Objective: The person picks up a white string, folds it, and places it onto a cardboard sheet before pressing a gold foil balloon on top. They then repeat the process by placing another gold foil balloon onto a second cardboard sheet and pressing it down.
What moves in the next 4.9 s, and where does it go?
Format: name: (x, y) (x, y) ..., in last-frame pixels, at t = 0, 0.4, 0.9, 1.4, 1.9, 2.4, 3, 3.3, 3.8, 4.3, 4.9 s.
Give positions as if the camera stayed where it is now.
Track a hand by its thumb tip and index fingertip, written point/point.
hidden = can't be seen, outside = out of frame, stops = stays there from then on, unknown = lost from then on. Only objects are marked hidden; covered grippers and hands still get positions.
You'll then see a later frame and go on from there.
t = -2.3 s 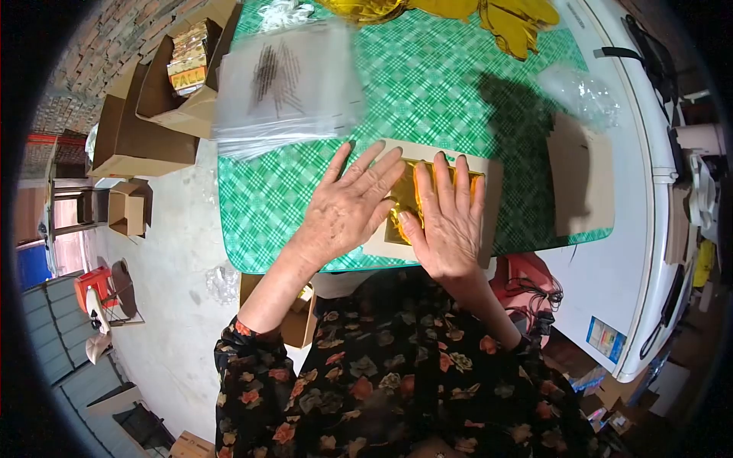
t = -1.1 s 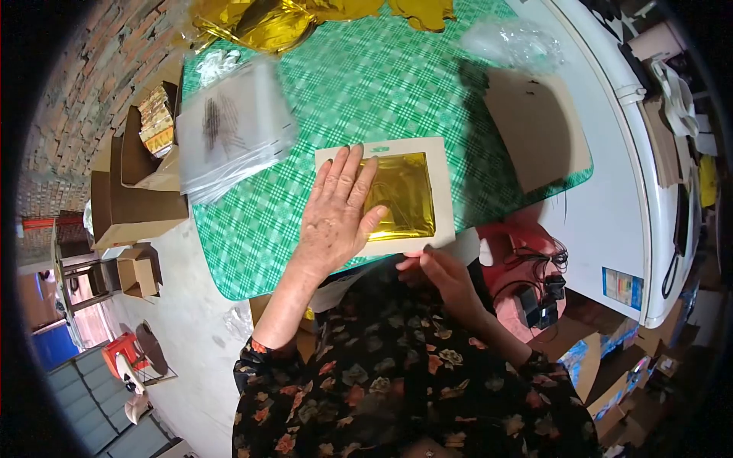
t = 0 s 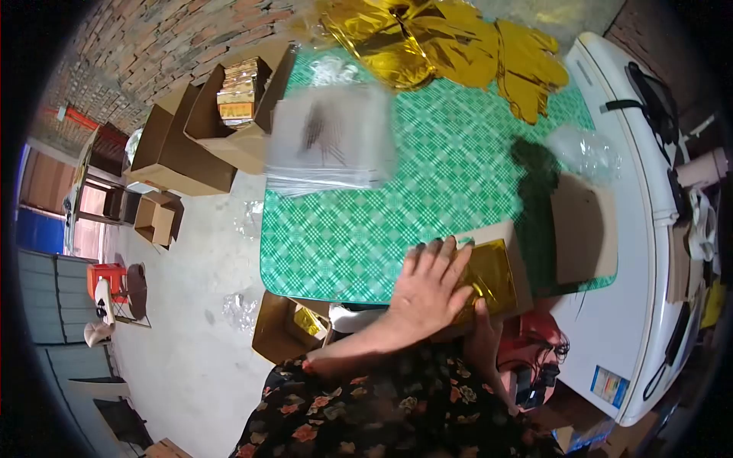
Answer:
folded gold foil balloon: (470, 283) (472, 281) (472, 281) (473, 284) (475, 285) (478, 285) (511, 255) (513, 264) (503, 267) (506, 264) (506, 259)
cardboard backing card with hang slot: (470, 281) (472, 279) (474, 279) (474, 281) (475, 282) (478, 282) (509, 251) (512, 263) (504, 265) (505, 262) (502, 259)
clear plastic packaging bag: hidden (330, 135) (329, 136) (332, 137) (336, 138) (341, 136) (430, 139) (476, 167) (472, 176) (471, 171) (473, 170)
left hand: (464, 285)/(457, 239) (368, 149)/(349, 125) (350, 136)/(348, 131) (353, 146)/(347, 141) (347, 146)/(344, 145) (347, 147)/(344, 140) (418, 186)/(419, 189) (448, 225)/(450, 219) (447, 236)/(445, 230) (454, 226)/(447, 219) (468, 228)/(461, 220)
right hand: (479, 304)/(474, 291) (481, 305)/(475, 297) (486, 301)/(476, 293) (484, 305)/(477, 294) (486, 309)/(480, 293) (488, 308)/(479, 297) (511, 287)/(521, 274) (518, 287)/(516, 274) (510, 286)/(509, 273) (513, 281)/(513, 267) (519, 273)/(509, 266)

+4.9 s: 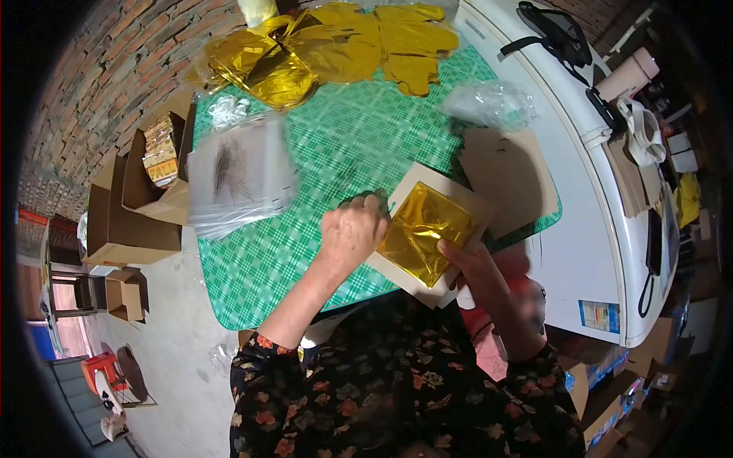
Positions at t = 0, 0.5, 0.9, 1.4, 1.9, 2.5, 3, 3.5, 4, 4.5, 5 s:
folded gold foil balloon: (426, 234) (422, 233) (421, 232) (427, 235) (426, 237) (425, 242) (439, 231) (443, 219) (449, 237) (451, 249) (449, 250)
cardboard backing card with hang slot: (427, 234) (422, 234) (421, 233) (426, 235) (426, 237) (424, 241) (438, 230) (440, 221) (448, 235) (451, 248) (448, 250)
clear plastic packaging bag: (366, 160) (362, 156) (363, 153) (363, 155) (362, 159) (358, 167) (359, 167) (357, 169) (357, 172) (360, 178) (365, 183)
left hand: (380, 216)/(370, 211) (391, 187)/(380, 185) (396, 184)/(384, 181) (382, 203)/(372, 179) (375, 198)/(373, 185) (374, 223)/(367, 185) (375, 223)/(371, 193) (386, 247)/(373, 198) (371, 234)/(368, 209) (374, 240)/(370, 224) (386, 231)/(378, 231)
right hand: (442, 243)/(435, 239) (440, 242)/(432, 247) (441, 239)/(432, 245) (444, 242)/(436, 245) (443, 246)/(435, 248) (443, 251)/(437, 244) (456, 242)/(450, 238) (456, 236)/(450, 231) (462, 249)/(459, 241) (464, 262)/(459, 252) (464, 263)/(456, 254)

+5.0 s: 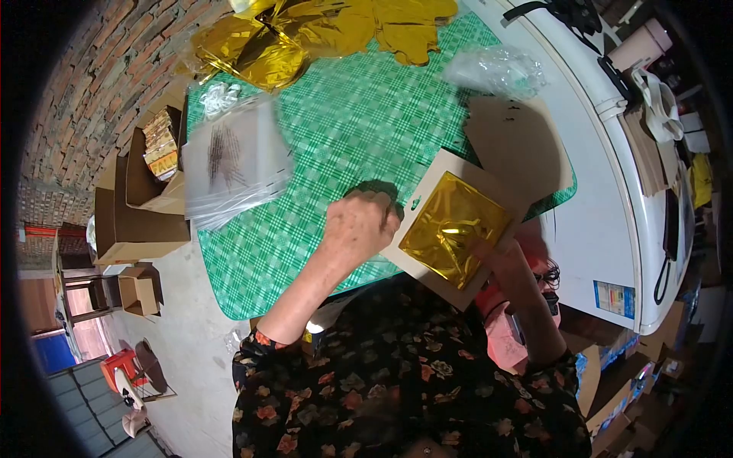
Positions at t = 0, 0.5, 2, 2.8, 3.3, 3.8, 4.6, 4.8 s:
folded gold foil balloon: (456, 229) (457, 239) (454, 223) (439, 225) (436, 224) (422, 227) (410, 226) (403, 221)
cardboard backing card with hang slot: (455, 229) (456, 237) (452, 223) (437, 225) (433, 224) (422, 227) (414, 229) (407, 222)
clear plastic packaging bag: (362, 160) (362, 162) (364, 160) (362, 160) (362, 160) (365, 161) (376, 171) (367, 175)
left hand: (387, 210)/(379, 210) (392, 215)/(382, 211) (407, 185)/(395, 186) (400, 189)/(391, 182) (401, 191)/(395, 181) (402, 196)/(401, 176) (392, 196)/(390, 188) (397, 192)/(390, 185)
right hand: (472, 243)/(464, 233) (476, 248)/(468, 239) (474, 234)/(464, 227) (458, 230)/(449, 230) (453, 230)/(445, 231) (440, 234)/(433, 243) (442, 249)/(426, 254) (431, 243)/(415, 233)

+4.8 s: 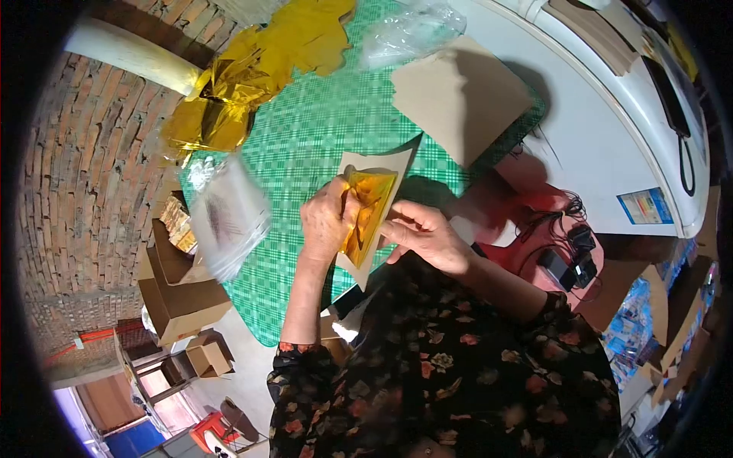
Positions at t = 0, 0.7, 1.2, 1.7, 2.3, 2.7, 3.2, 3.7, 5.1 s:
folded gold foil balloon: (362, 214) (358, 214) (370, 217) (379, 219) (379, 221) (380, 221) (378, 219) (377, 217) (354, 219)
cardboard backing card with hang slot: (366, 214) (361, 213) (374, 218) (381, 218) (381, 219) (382, 219) (381, 220) (379, 216) (353, 218)
clear plastic packaging bag: (321, 188) (318, 189) (321, 190) (340, 200) (343, 202) (343, 202) (345, 202) (345, 201) (339, 210)
left hand: (352, 191)/(345, 187) (347, 194)/(343, 190) (350, 193)/(345, 187) (353, 192)/(346, 186) (368, 194)/(349, 193) (370, 195)/(348, 192) (367, 194)/(349, 185) (367, 196)/(348, 181) (402, 231)/(383, 206)
right hand: (383, 225)/(372, 221) (376, 224)/(360, 209) (397, 228)/(388, 218) (427, 265)/(427, 238) (421, 277)/(423, 229) (419, 274)/(422, 228) (413, 260)/(409, 231) (408, 250)/(414, 259) (466, 261)/(465, 256)

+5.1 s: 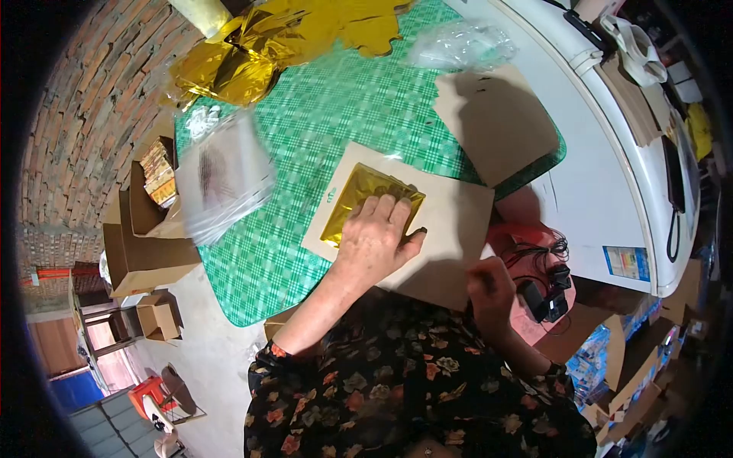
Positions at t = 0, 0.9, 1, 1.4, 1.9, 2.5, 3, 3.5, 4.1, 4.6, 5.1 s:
folded gold foil balloon: (371, 211) (366, 208) (364, 208) (369, 212) (384, 246) (367, 259) (373, 262) (370, 285) (372, 289) (376, 271) (366, 276)
cardboard backing card with hang slot: (370, 210) (364, 208) (363, 208) (367, 211) (382, 243) (368, 257) (373, 260) (369, 283) (371, 285) (377, 266) (367, 272)
plain cardboard sheet: (441, 243) (500, 120) (495, 118) (490, 122) stops
clear plastic packaging bag: (357, 197) (352, 197) (352, 197) (356, 200) (373, 230) (364, 243) (367, 247) (363, 270) (367, 273) (374, 255) (362, 259)
left hand: (417, 234)/(405, 204) (410, 243)/(402, 216) (403, 246)/(395, 216) (379, 228)/(355, 187) (375, 255)/(363, 221) (318, 312)/(318, 302) (334, 314)/(338, 293) (326, 308)/(333, 290) (332, 314)/(338, 298) (323, 307)/(333, 294) (331, 310)/(330, 286)
right hand: (470, 276)/(470, 271) (535, 155)/(531, 147) (526, 156)/(528, 143) (475, 215)/(479, 200) (451, 250)/(458, 243) (441, 279)/(439, 277) (431, 260)/(423, 256) (429, 262)/(421, 263) (429, 272)/(425, 280) (436, 275)/(443, 286) (490, 371)/(413, 322)

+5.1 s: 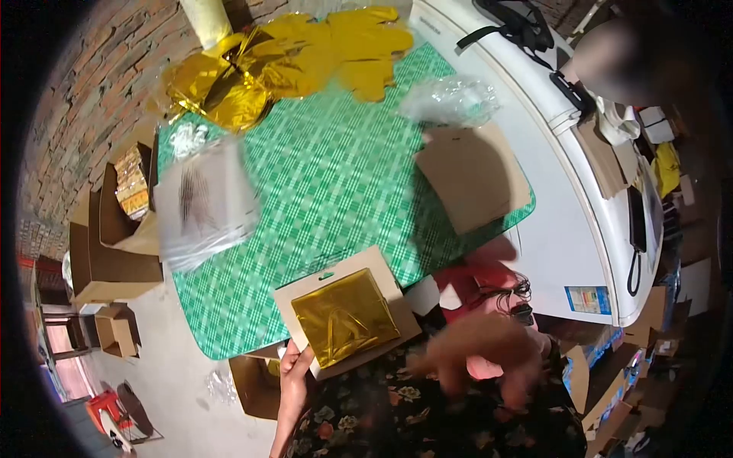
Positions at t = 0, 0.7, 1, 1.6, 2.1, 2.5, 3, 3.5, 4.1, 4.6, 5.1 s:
folded gold foil balloon: (345, 317) (336, 306) (338, 304) (342, 301) (346, 300) (343, 301) (348, 304) (356, 330) stops
cardboard backing card with hang slot: (346, 314) (339, 302) (341, 300) (343, 298) (347, 297) (343, 298) (347, 301) (357, 326) stops
clear plastic packaging bag: (341, 301) (334, 290) (336, 288) (337, 287) (342, 287) (338, 288) (344, 293) (354, 317) (352, 322) stops
small clear plastic straw: hidden hidden hidden (462, 95) (434, 247) (392, 276) (387, 286) hidden hidden hidden hidden
left hand: (311, 348)/(309, 326) (300, 336)/(299, 313) (300, 334)/(300, 314) (302, 330)/(302, 309) (308, 329)/(306, 307) (311, 333)/(318, 324) (316, 338)/(317, 317) (318, 354)/(318, 334) (293, 342)/(302, 330) (293, 345)/(305, 349) (297, 345)/(308, 352)
right hand: (489, 399)/(419, 365) (477, 111)/(477, 109) (459, 104)/(455, 106) (471, 107)/(466, 104) (443, 254)/(446, 240) (401, 295)/(405, 290) (388, 289)/(396, 280) (417, 316)/(413, 306) (408, 319)/(410, 330) (408, 317)/(409, 329) (407, 312)/(410, 324)

